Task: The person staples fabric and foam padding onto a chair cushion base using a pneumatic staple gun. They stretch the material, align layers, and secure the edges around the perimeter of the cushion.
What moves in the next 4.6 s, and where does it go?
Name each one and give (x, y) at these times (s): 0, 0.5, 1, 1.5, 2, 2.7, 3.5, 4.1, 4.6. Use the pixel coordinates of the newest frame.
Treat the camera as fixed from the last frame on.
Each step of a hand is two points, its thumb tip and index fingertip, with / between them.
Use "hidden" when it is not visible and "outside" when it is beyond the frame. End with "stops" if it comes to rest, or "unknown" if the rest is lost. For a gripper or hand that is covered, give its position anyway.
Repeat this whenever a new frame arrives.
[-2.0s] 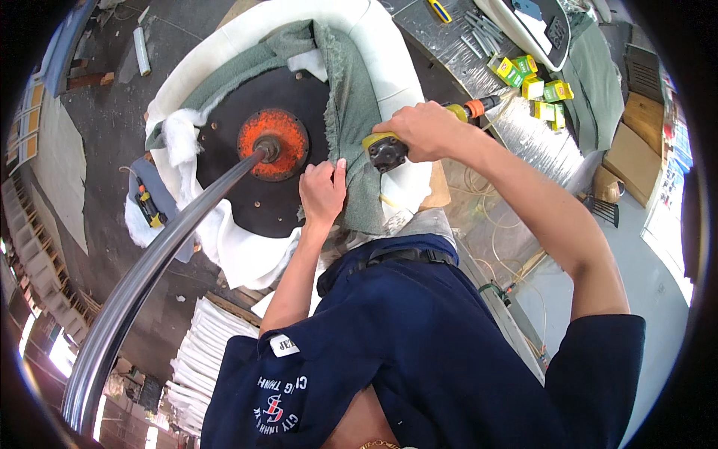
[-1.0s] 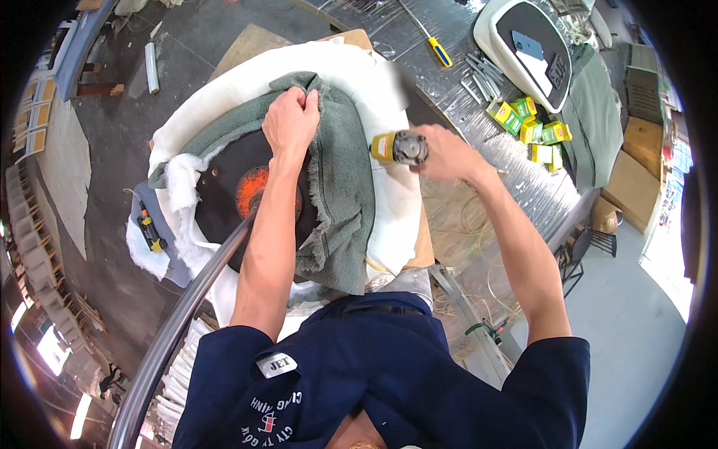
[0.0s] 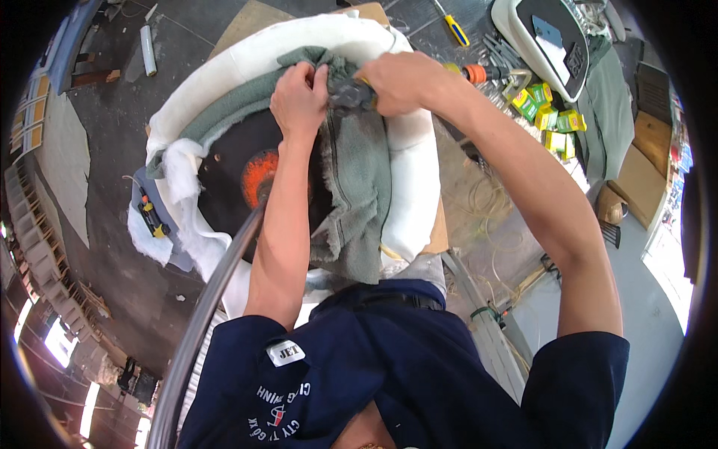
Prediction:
yellow pneumatic staple gun: (370, 90) (433, 67) (364, 83) (372, 106) (378, 185) (470, 186) (421, 206) (420, 197) (431, 192)
strip of metal staples: (487, 72) (487, 72) (487, 72) (487, 72) (487, 72) (487, 72) (477, 67) (467, 75) (490, 55)
left hand: (323, 65)/(309, 77) (425, 128)/(398, 93) (409, 147)/(371, 112) (396, 173)/(356, 144) (380, 272)/(379, 256) (469, 192)/(455, 174) (416, 190)/(418, 195) (421, 183)/(421, 186) (431, 179)/(433, 182)
right hand: (390, 93)/(378, 79) (433, 91)/(431, 74) (390, 92)/(391, 81) (401, 117)/(403, 115) (382, 204)/(357, 171) (500, 184)/(496, 166) (469, 82)/(476, 66) (469, 81)/(474, 72) (489, 66)/(487, 61)

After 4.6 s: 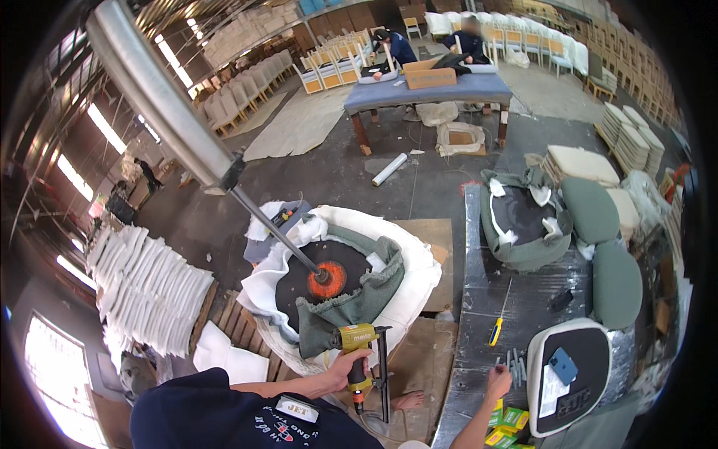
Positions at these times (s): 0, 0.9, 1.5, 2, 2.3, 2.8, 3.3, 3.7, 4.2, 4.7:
yellow pneumatic staple gun: (361, 357) (335, 317) (417, 313) (425, 280) (417, 274) (405, 275) (393, 291) (388, 304) (404, 346) (389, 359)
left hand: (368, 352)/(368, 356) (333, 313)/(345, 320) (399, 331)/(407, 324) (414, 307)/(403, 288) (411, 307)/(399, 288) (405, 316)/(390, 294) (389, 328)/(372, 305) (355, 344)/(340, 317) (359, 333)/(349, 331) (367, 330)/(360, 332)
right hand: (492, 369)/(495, 367) (404, 381)/(409, 361) (404, 333)/(409, 326) (414, 284)/(418, 287) (408, 281)/(419, 286) (399, 283)/(414, 285) (384, 302)/(401, 303) (380, 311)/(398, 310) (390, 345)/(405, 337) (378, 363)/(397, 354)

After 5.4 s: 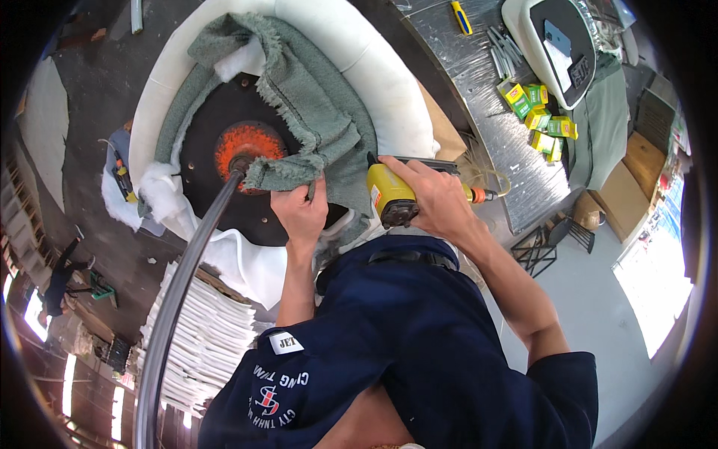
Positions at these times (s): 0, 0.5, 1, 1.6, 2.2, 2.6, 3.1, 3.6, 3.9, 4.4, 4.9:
yellow pneumatic staple gun: (404, 191) (401, 190) (401, 190) (413, 196) (412, 196) (403, 188) (380, 189) (373, 179) (364, 138) (380, 124) (428, 205)
left hand: (319, 172)/(314, 175) (316, 139)/(314, 155) (322, 118)/(312, 141) (362, 162)/(344, 188) (362, 162)/(352, 161) (335, 136)/(329, 135) (344, 117)/(338, 117) (339, 102)/(329, 109) (321, 89)/(306, 87) (410, 218)/(404, 197) (340, 178)/(314, 185)
right hand: (403, 211)/(386, 157) (403, 212)/(385, 153) (399, 209)/(386, 152) (413, 209)/(407, 160) (409, 209)/(407, 161) (396, 204)/(391, 157) (378, 203)/(373, 156) (380, 196)/(363, 152) (384, 151)/(353, 119) (392, 138)/(371, 98) (427, 215)/(426, 176)

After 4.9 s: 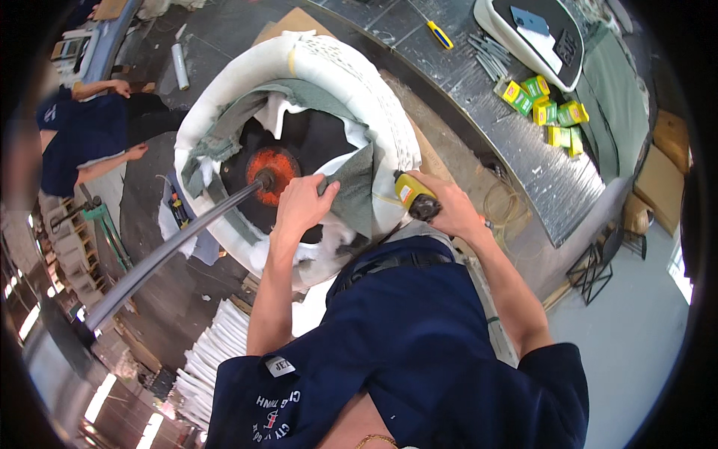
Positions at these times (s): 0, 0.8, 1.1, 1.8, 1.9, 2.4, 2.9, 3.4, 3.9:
yellow pneumatic staple gun: (422, 199) (389, 174) (410, 168) (408, 158) (408, 155) (382, 144) (366, 137) (380, 130) (338, 72)
chair cushion with green fabric and white padding: (296, 163) (287, 150) (289, 159) (287, 162) (287, 161) (290, 161) (292, 165) (291, 162) (285, 163)
left hand: (339, 183)/(320, 193) (333, 178)/(320, 163) (351, 164)/(340, 174) (350, 160)/(343, 164) (352, 153)/(345, 157) (357, 161)/(355, 167) (357, 159)/(355, 166) (356, 174)/(350, 175) (387, 105)/(345, 96)
right hand: (424, 209)/(414, 171) (392, 195)/(365, 164) (417, 184)/(386, 148) (417, 168)/(382, 145) (419, 166)/(382, 143) (392, 151)/(359, 145) (374, 140)/(349, 133) (391, 143)/(388, 129) (348, 82)/(353, 69)

